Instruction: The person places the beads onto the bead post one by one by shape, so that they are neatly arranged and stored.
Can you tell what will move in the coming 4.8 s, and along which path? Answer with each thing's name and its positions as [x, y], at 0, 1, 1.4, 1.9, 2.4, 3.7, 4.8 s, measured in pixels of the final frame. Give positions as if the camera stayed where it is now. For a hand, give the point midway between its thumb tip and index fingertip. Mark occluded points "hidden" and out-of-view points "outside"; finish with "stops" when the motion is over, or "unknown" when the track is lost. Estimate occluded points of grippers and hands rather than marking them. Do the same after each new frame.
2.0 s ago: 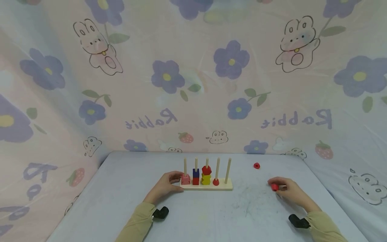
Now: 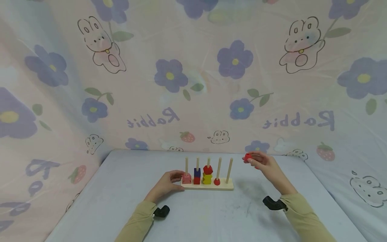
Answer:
small red bead: [248, 157] [220, 157] [219, 162] [218, 174] [217, 178] stops
right hand: [250, 158] [222, 158] [221, 164] [219, 176] [219, 180] [261, 165] [263, 163]

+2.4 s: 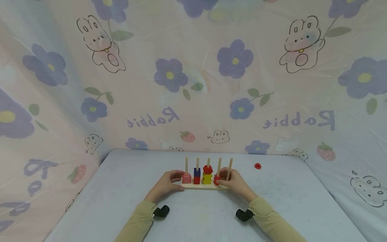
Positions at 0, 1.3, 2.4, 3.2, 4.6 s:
small red bead: [258, 166] [258, 166] [258, 165] [255, 165] [250, 161]
right hand: [219, 179] [261, 164] [263, 163] [258, 166] [253, 163]

